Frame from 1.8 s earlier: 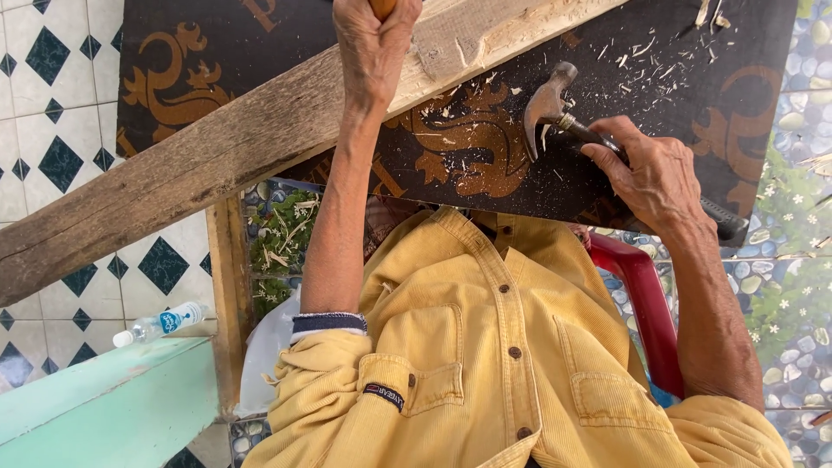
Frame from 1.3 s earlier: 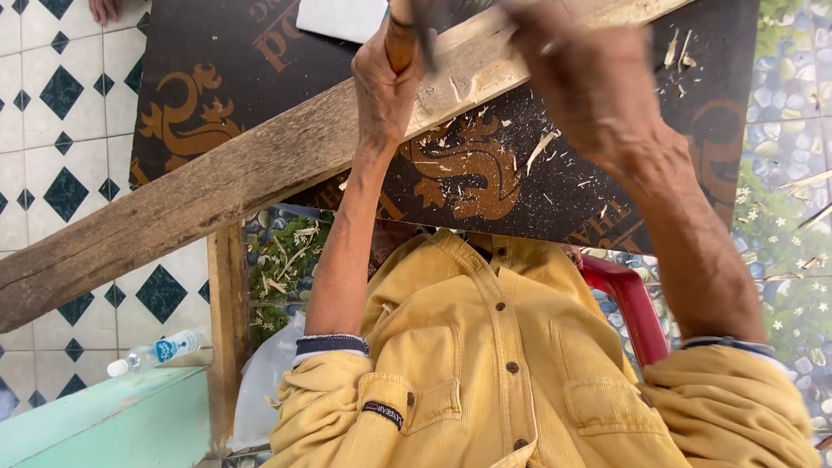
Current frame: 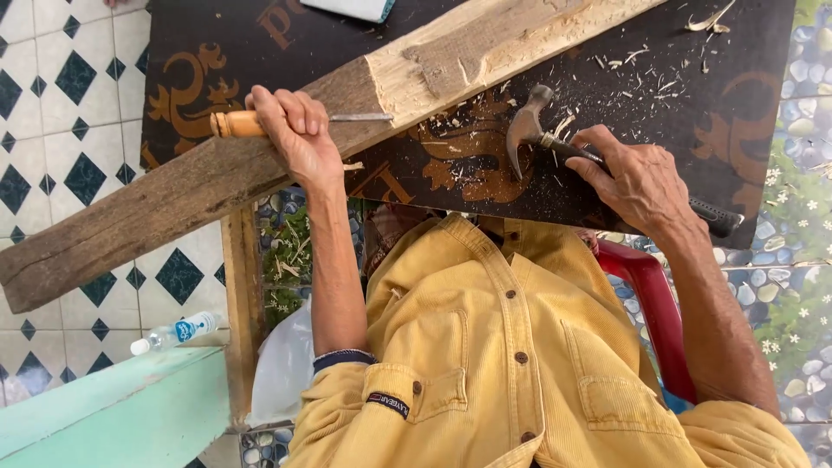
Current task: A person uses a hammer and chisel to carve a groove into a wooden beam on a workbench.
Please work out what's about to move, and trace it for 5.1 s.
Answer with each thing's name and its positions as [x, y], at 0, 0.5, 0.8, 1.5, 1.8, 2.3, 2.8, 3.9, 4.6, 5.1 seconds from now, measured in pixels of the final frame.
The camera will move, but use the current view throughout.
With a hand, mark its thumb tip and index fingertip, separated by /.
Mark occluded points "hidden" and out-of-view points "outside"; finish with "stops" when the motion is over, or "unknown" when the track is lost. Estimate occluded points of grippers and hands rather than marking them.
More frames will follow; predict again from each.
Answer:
chisel with orange wooden handle: [299, 121] [347, 53] [312, 109] [340, 73] [327, 141] [308, 110] [307, 85] [356, 87] [308, 107] [303, 87]
left hand: [265, 96]/[288, 120] [371, 33]/[372, 45] [315, 84]/[309, 96] [357, 48]/[358, 58] [338, 122]/[333, 133] [324, 84]/[319, 95] [316, 55]/[319, 70] [391, 70]/[384, 78] [332, 84]/[333, 95] [303, 58]/[313, 80]

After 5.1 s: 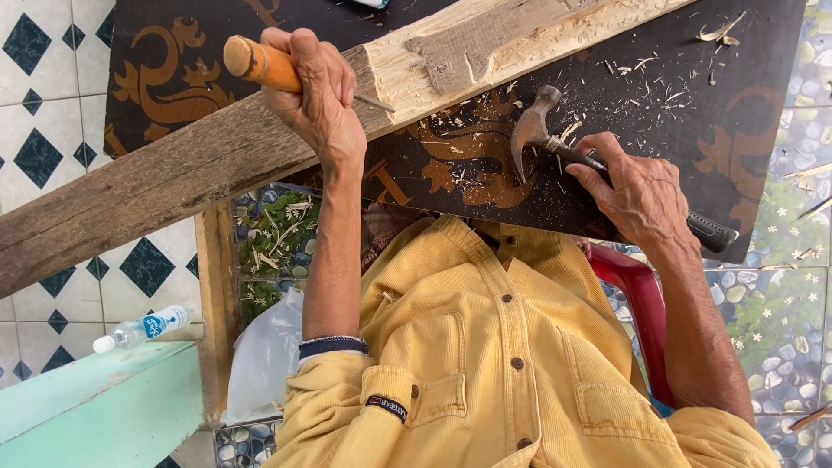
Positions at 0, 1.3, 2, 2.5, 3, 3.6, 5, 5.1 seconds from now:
claw hammer with black grip: [595, 168] [598, 166] [610, 148] [619, 152] stops
chisel with orange wooden handle: [307, 79] [387, 97] [468, 202] [468, 196] [488, 166] [479, 169] [457, 162] [456, 162]
left hand: [309, 47]/[318, 71] [437, 97]/[412, 97] [503, 185]/[497, 203] [496, 196]/[504, 185] [391, 128]/[357, 62] [385, 136]/[351, 63] [347, 59]/[334, 48] [347, 59]/[334, 48]
right hand: [574, 168]/[587, 152] [574, 169]/[587, 152] [585, 156]/[604, 137] [504, 231]/[507, 164] [513, 201]/[509, 165] [494, 203]/[494, 175] [471, 183]/[461, 157] [469, 181]/[459, 157]

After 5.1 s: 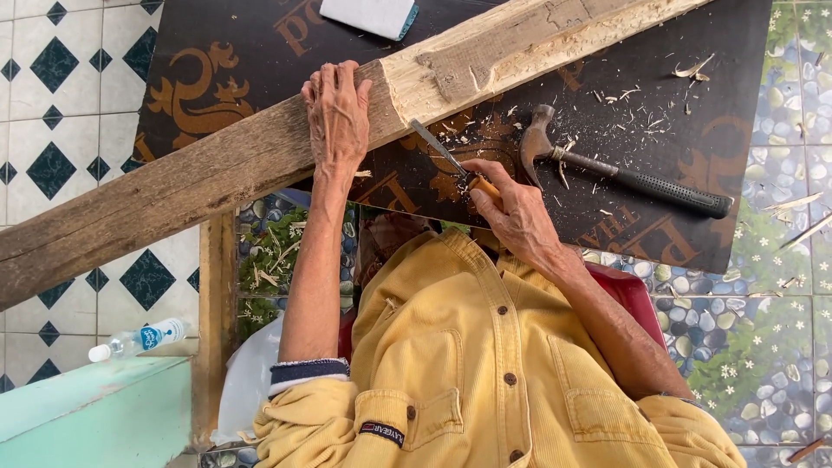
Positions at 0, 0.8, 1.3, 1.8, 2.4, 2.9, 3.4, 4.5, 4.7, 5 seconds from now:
claw hammer with black grip: [608, 170] [608, 170] [608, 170] [608, 170] [608, 170] [606, 177] [602, 183] [602, 187] [600, 188] [607, 174]
chisel with orange wooden handle: [464, 172] [464, 169] [452, 156] [466, 165] [496, 100] [502, 104] stops
left hand: [367, 83]/[356, 73] [368, 81]/[356, 72] [363, 81]/[357, 72] [362, 82]/[355, 72] [481, 116]/[477, 75] [551, 106]/[539, 72] [563, 101]/[545, 57] [556, 87]/[535, 59] [555, 90]/[535, 59] [556, 94]/[537, 55]
right hand: [476, 189]/[466, 168] [473, 185]/[463, 164] [466, 175]/[455, 154] [481, 182]/[472, 161] [531, 82]/[526, 81] [588, 186]/[596, 157] [585, 183]/[593, 167] [583, 187]/[592, 176] [582, 188]/[591, 177] [600, 173]/[604, 165]

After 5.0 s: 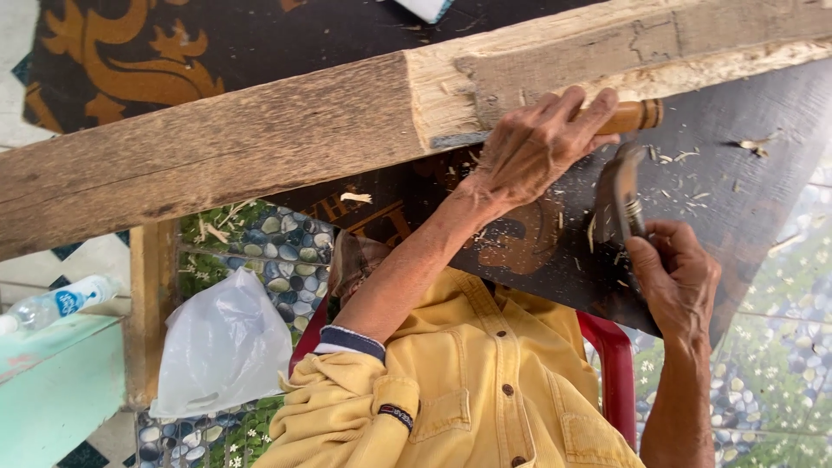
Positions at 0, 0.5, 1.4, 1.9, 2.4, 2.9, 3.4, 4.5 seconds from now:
claw hammer with black grip: [640, 237] [694, 189] [691, 202] [702, 184] [692, 197] [692, 195] [678, 208] [672, 218]
left hand: [615, 137]/[611, 88] [601, 129]/[608, 82] [620, 140]/[620, 92] [614, 130]/[609, 88] [621, 152]/[623, 104] [610, 143]/[610, 98] [596, 135]/[606, 106] [606, 131]/[612, 82]
right hand: [636, 239]/[642, 229] [685, 197]/[682, 175] [686, 206]/[684, 173] [689, 193]/[683, 162] [689, 201]/[680, 171] [685, 207]/[672, 171] [672, 211]/[662, 178] [669, 219]/[657, 186]

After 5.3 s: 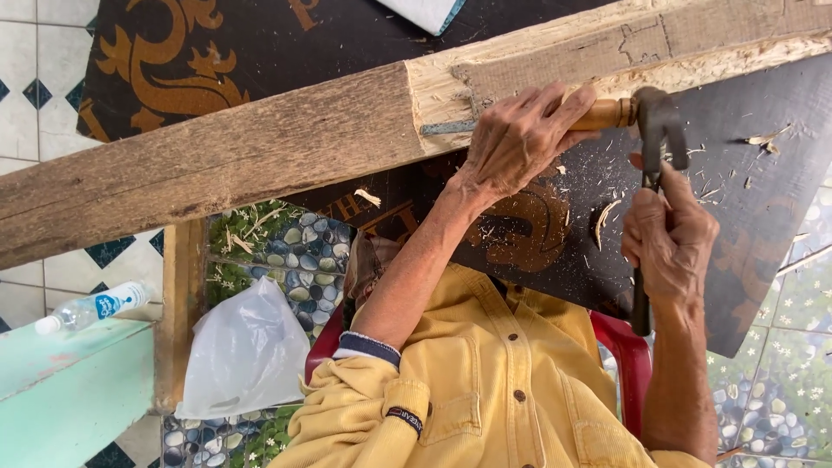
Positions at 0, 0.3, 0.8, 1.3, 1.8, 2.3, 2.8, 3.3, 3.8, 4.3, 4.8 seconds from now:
claw hammer with black grip: [650, 192] [651, 192] [667, 200] [647, 186] [671, 196] [656, 196] [680, 207] [644, 185] [657, 183] [668, 194] [646, 166]
chisel with orange wooden handle: [533, 120] [530, 119] [538, 118] [528, 116] [534, 115] [526, 114] [532, 111] [520, 103] [528, 107] [527, 102] [522, 94]
left hand: [593, 134]/[590, 83] [595, 132]/[589, 81] [592, 127]/[598, 88] [593, 127]/[589, 78] [592, 135]/[594, 86] [586, 128]/[588, 87] [588, 130]/[590, 81] [586, 118]/[580, 70] [580, 114]/[590, 81] [589, 120]/[587, 69] [587, 108]/[577, 57]
right hand: [654, 190]/[643, 166] [645, 192]/[639, 160] [662, 198]/[651, 174] [651, 186]/[639, 160] [664, 196]/[653, 170] [649, 196]/[636, 166] [674, 202]/[661, 176] [650, 186]/[645, 157] [650, 183]/[642, 154] [661, 192]/[652, 163] [638, 170]/[630, 142]

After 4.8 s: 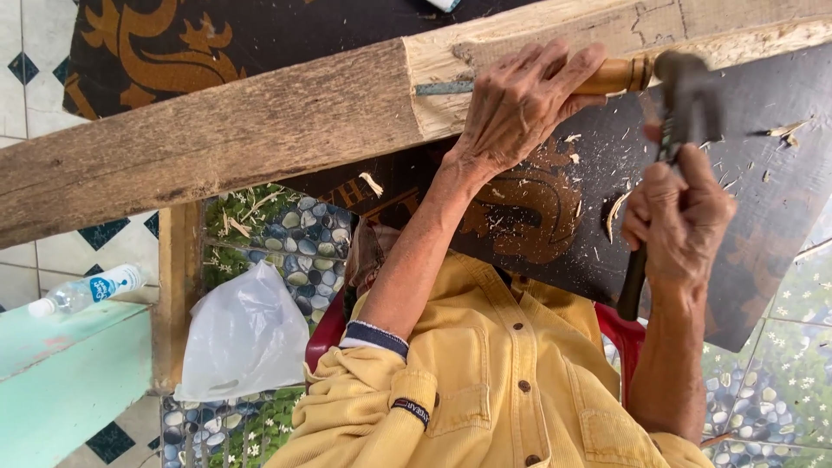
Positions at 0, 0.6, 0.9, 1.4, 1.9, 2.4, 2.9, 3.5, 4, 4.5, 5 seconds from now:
claw hammer with black grip: [666, 162] [657, 175] [654, 182] [651, 184] [649, 183] [650, 195] [648, 195] stops
chisel with orange wooden handle: [536, 81] [536, 75] [363, 9] [376, 11] [391, 19] [506, 99] [495, 159] [485, 156] stops
left hand: [603, 97]/[597, 43] [591, 83]/[588, 36] [355, 12]/outside [351, 16]/outside [356, 9]/outside [539, 116]/[541, 68] [549, 179]/[556, 148] [542, 177]/[537, 151] stops
right hand: [658, 166]/[650, 136] [653, 169]/[636, 140] [648, 173]/[632, 141] [646, 173]/[630, 140] [642, 172]/[630, 139] [647, 178]/[630, 141] [641, 177]/[624, 142] stops

